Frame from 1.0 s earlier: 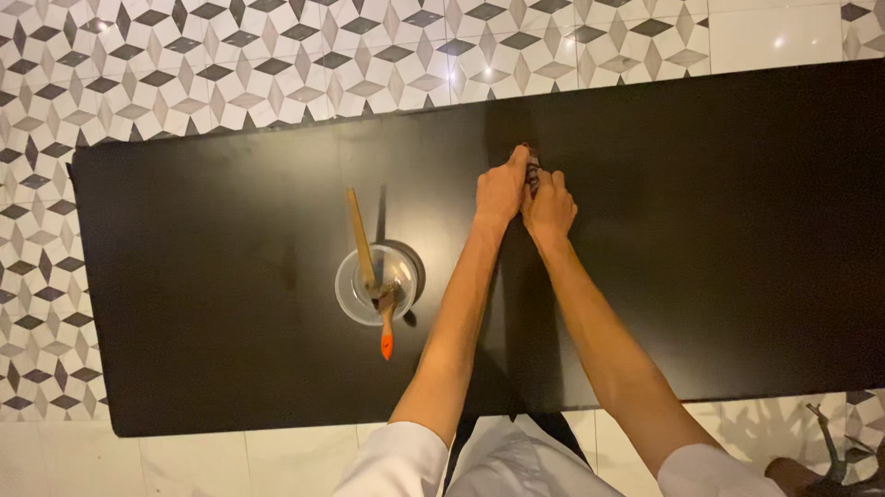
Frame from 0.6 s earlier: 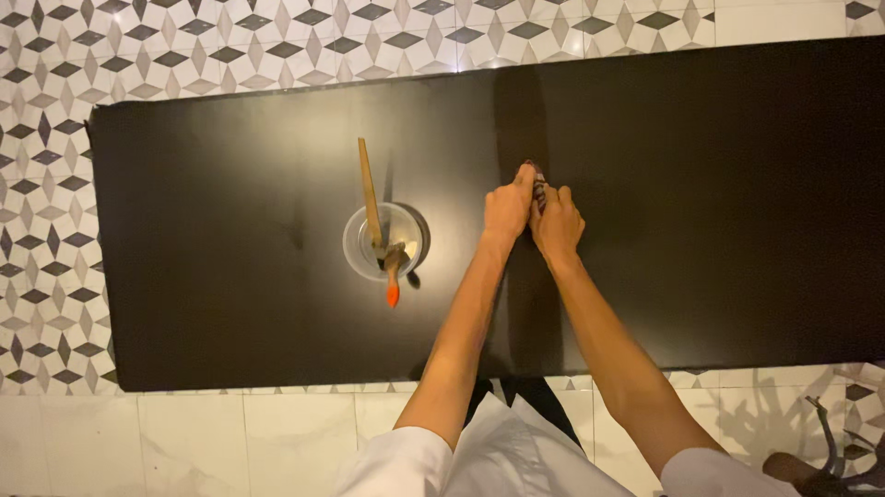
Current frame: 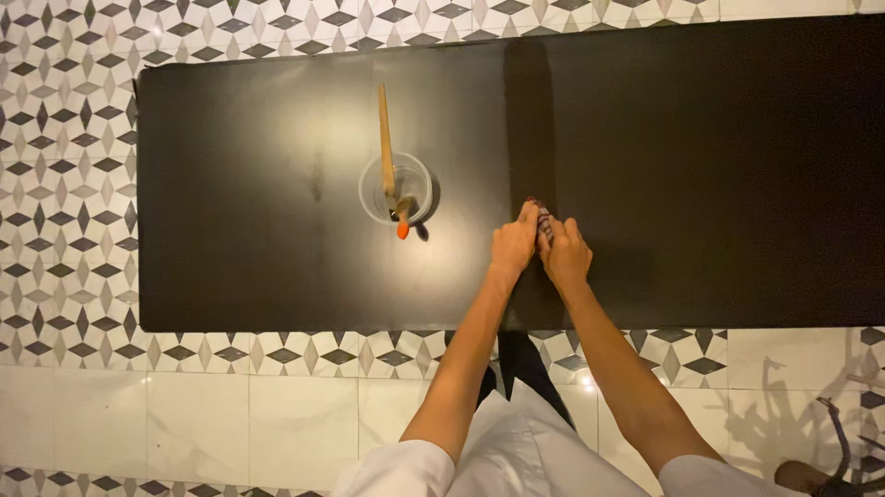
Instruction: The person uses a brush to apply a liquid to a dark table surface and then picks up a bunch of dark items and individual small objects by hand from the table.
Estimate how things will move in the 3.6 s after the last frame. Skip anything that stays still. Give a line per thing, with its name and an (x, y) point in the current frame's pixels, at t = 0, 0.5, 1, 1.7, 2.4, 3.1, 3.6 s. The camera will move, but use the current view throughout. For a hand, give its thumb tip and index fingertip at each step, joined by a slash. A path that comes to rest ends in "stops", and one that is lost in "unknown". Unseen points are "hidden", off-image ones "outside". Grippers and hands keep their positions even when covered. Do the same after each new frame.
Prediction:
dark red patterned cloth: (542, 222) (540, 263) (539, 303) (536, 340) (510, 356) (492, 345) (470, 324)
left hand: (529, 232)/(532, 209) (532, 272)/(527, 251) (533, 314)/(527, 293) (524, 351)/(525, 332) (512, 343)/(515, 335) (484, 321)/(488, 320) (470, 294)/(468, 297)
right hand: (540, 234)/(550, 221) (541, 277)/(549, 259) (543, 316)/(550, 297) (542, 350)/(547, 333) (522, 360)/(530, 341) (502, 367)/(497, 340) (482, 340)/(476, 316)

